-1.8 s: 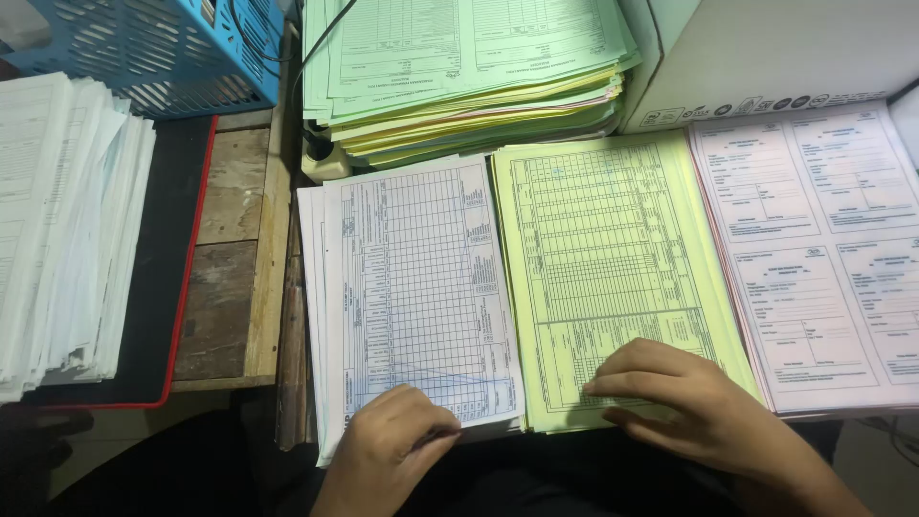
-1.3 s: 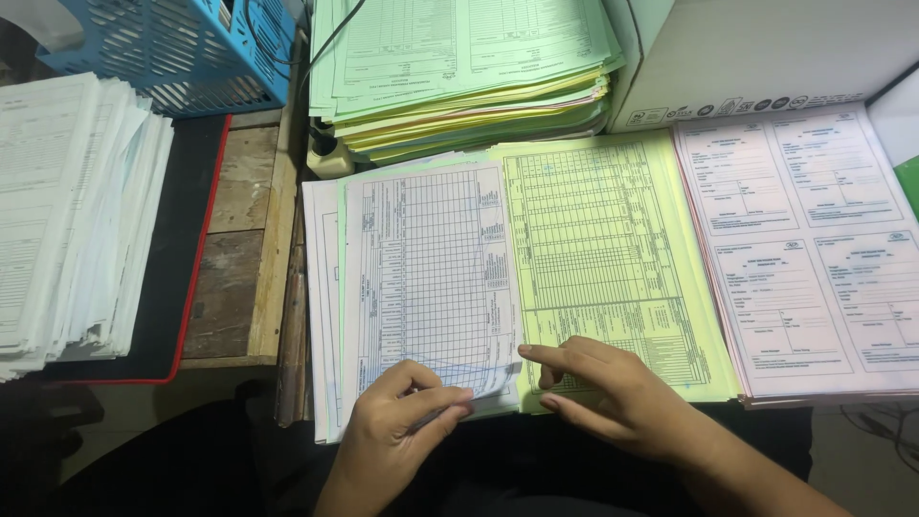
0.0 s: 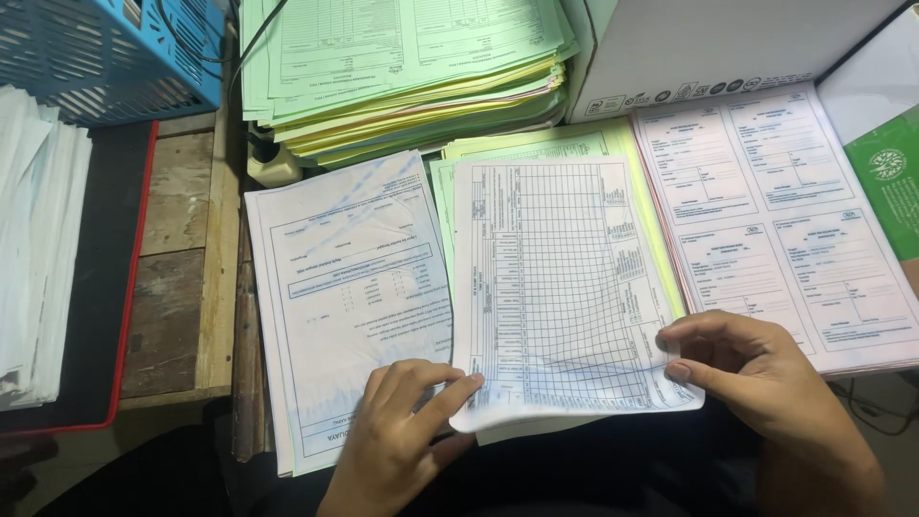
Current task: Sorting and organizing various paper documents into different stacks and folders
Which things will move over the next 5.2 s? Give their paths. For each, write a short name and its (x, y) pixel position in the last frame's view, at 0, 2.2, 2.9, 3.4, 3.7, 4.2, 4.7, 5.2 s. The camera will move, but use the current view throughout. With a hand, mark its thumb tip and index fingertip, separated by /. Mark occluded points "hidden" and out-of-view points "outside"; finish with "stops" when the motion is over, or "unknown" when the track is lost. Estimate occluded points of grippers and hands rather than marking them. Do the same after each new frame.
pale pink form with blue grid table: (563, 287) (764, 223) (598, 136) stops
green two-panel form: (444, 208) (537, 264) (521, 289) (417, 192) (348, 128) (430, 53) (415, 47) (405, 13)
left hand: (479, 429)/(474, 377) (448, 406)/(447, 394) (364, 378)/(348, 363) (414, 362)/(400, 346) (406, 366)/(396, 352) stops
right hand: (668, 370)/(662, 341) (767, 299)/(795, 246) (653, 287)/(598, 283) unknown

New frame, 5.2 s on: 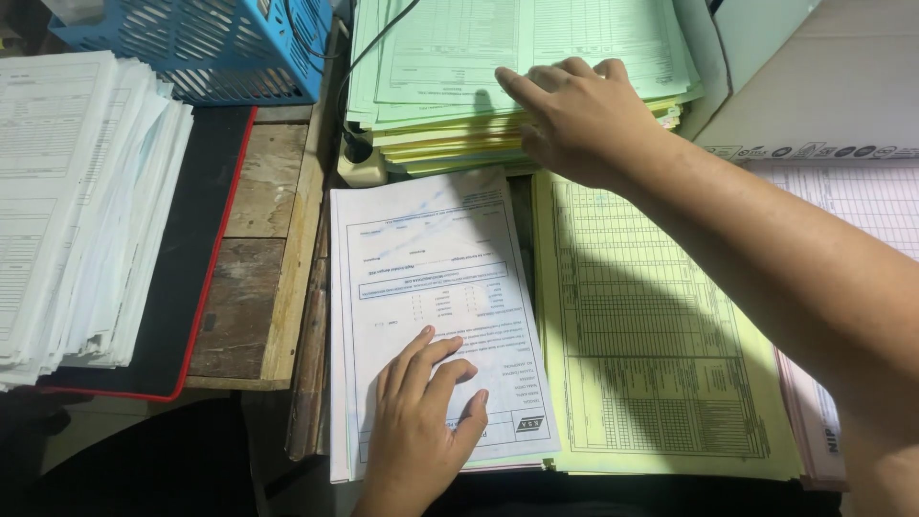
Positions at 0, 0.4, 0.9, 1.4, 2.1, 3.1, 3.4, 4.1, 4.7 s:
pale pink letterhead form with blue smudges: (434, 309) (436, 322) (444, 326) (457, 325) (581, 358) (594, 407) (700, 419) (858, 299) (869, 319)
left hand: (481, 397)/(473, 380) (509, 502)/(508, 416) (477, 465)/(496, 438) (479, 472)/(484, 449) outside outside (443, 515)/outside (516, 475)/(506, 400) (486, 478)/(499, 427)
right hand: (532, 136)/(506, 74) (601, 273)/(553, 223) (685, 379)/(618, 345) (737, 476)/(660, 420) (726, 374)/(751, 277) (676, 394)/(685, 282) (778, 409)/(812, 355) outside outside

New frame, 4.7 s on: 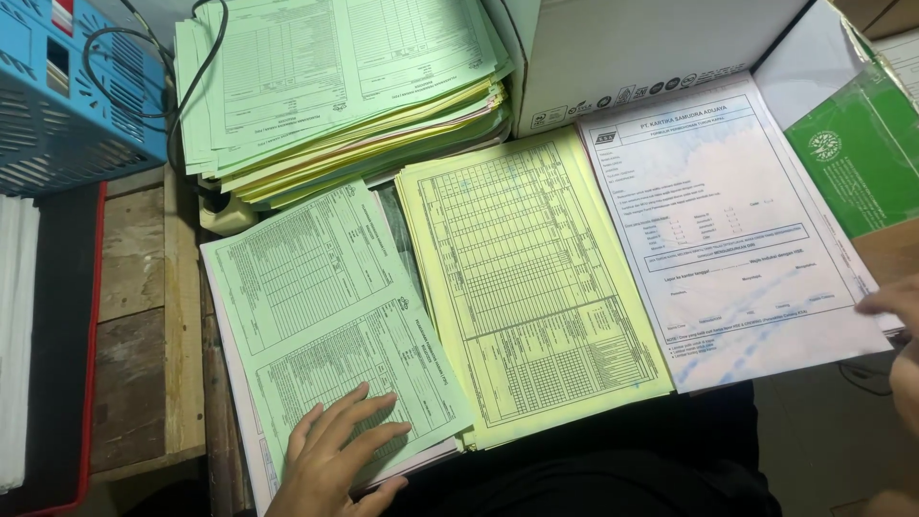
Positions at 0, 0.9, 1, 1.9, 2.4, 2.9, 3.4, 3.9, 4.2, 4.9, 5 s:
pale pink letterhead form with blue smudges: (725, 230) (523, 224) stops
green two-panel form: (330, 319) (409, 325) (430, 330) (450, 231) (464, 231) (449, 135) (355, 104) (356, 85) (346, 66) (348, 59) (348, 59)
left hand: (408, 482)/(409, 430) (456, 507)/(457, 516) outside (372, 405)/(368, 389) (373, 398)/(358, 369) (375, 393)/(362, 366) (378, 394)/(364, 367) (375, 395)/(363, 372) (377, 396)/(365, 371) (397, 420)/(375, 376) (409, 449)/(383, 382)
right hand: (883, 367)/(843, 321) (604, 386)/(559, 348) (571, 371)/(528, 349) (473, 326)/(439, 299) (473, 201)/(415, 226) (442, 63)/(438, 65) (371, 181)/(344, 166) (347, 155)/(339, 126) (328, 178)/(332, 89) (466, 319)/(490, 290) (513, 390)/(533, 352)

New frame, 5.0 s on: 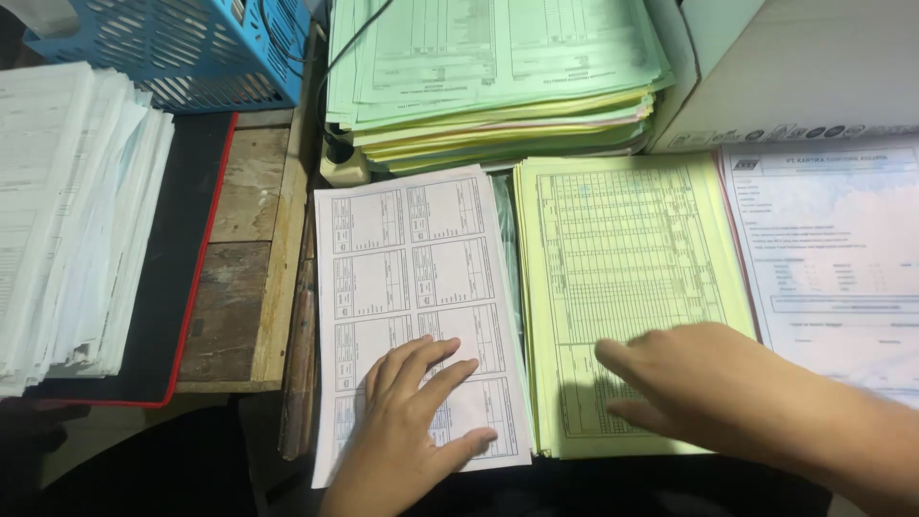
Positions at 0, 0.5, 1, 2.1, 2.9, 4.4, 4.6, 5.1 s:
pink form with eight boxes: (416, 313) (432, 333) (479, 327) (856, 307) (885, 290) outside stops
green two-panel form: hidden hidden (519, 429) (519, 429) (461, 312) (589, 255) (539, 149) (526, 93)
left hand: (491, 436)/(475, 364) (432, 453)/(457, 415) (499, 427)/(459, 434) (548, 458)/(536, 383) (526, 449)/(525, 398) (459, 445)/(389, 312) (469, 445)/(374, 310) (464, 442)/(426, 325)
right hand: (606, 405)/(633, 372) (661, 490)/(693, 483) (600, 496)/(588, 461) outside (861, 351)/(865, 306) (691, 294)/(674, 272) (655, 154)/(648, 135) (596, 107)/(604, 129)

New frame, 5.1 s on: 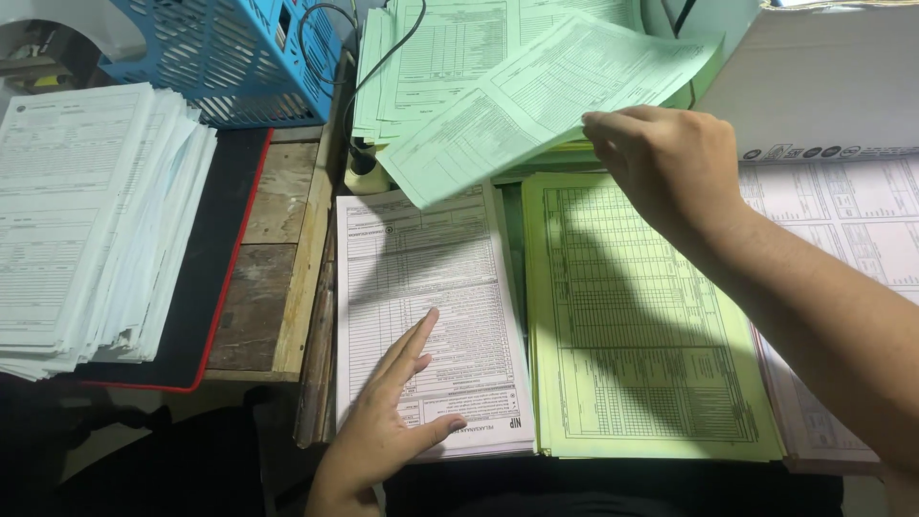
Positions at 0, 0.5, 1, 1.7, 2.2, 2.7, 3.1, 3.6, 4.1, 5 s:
green two-panel form: (531, 108) (528, 67) (514, 74) stops
pink checklist form: (428, 316) (428, 316) (431, 306) (436, 290) (483, 315) (533, 397) (553, 398) (692, 351) (877, 276) (885, 297)
left hand: (465, 423)/(434, 315) (469, 423)/(457, 335) (473, 458)/(486, 379) (459, 421)/(451, 399) (508, 468)/(524, 469) outside (325, 419)/(329, 422) (386, 397)/(386, 362) (470, 384)/(470, 356) (474, 378)/(472, 353)
right hand: (594, 121)/(601, 141) (595, 121)/(574, 133) (526, 264)/(524, 207) outside/(623, 453) (671, 415)/(698, 375) (742, 391)/(750, 315) outside/(715, 403) outside/(825, 417) outside (905, 456)/(872, 371)

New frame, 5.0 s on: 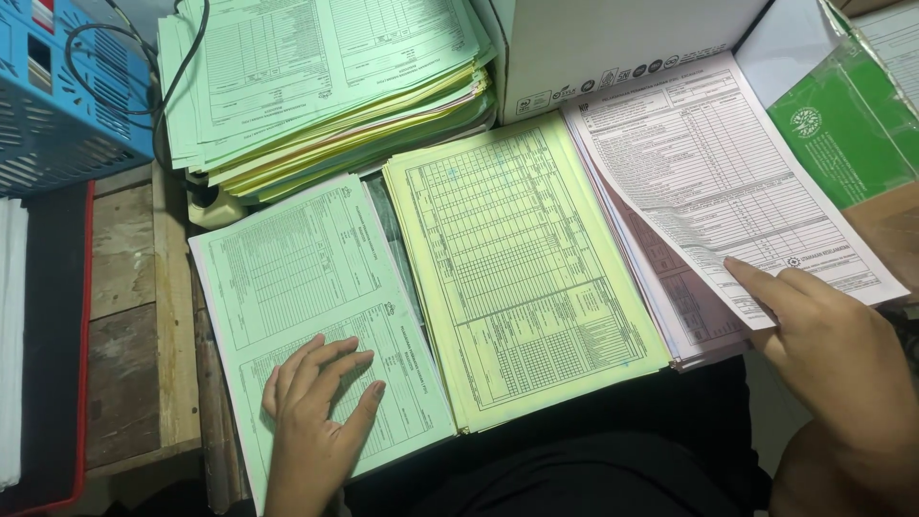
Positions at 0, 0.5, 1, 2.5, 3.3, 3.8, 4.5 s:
pink checklist form: (725, 194) (709, 207) (687, 210) stops
green two-panel form: (319, 319) (319, 319) (290, 335) (388, 220) (189, 126) (343, 149) (330, 101)
left hand: (379, 387)/(374, 361) (386, 406)/(375, 371) (358, 458)/(373, 422) (417, 343)/(426, 340) (155, 242)/(169, 227) (267, 218)/(301, 198) (367, 241)/(363, 218)
right hand: (775, 330)/(735, 263) (728, 306)/(723, 246) (701, 259)/(698, 234) (734, 240)/(722, 238) (727, 237)/(718, 234) (725, 241)/(714, 237) (720, 242)/(709, 237)

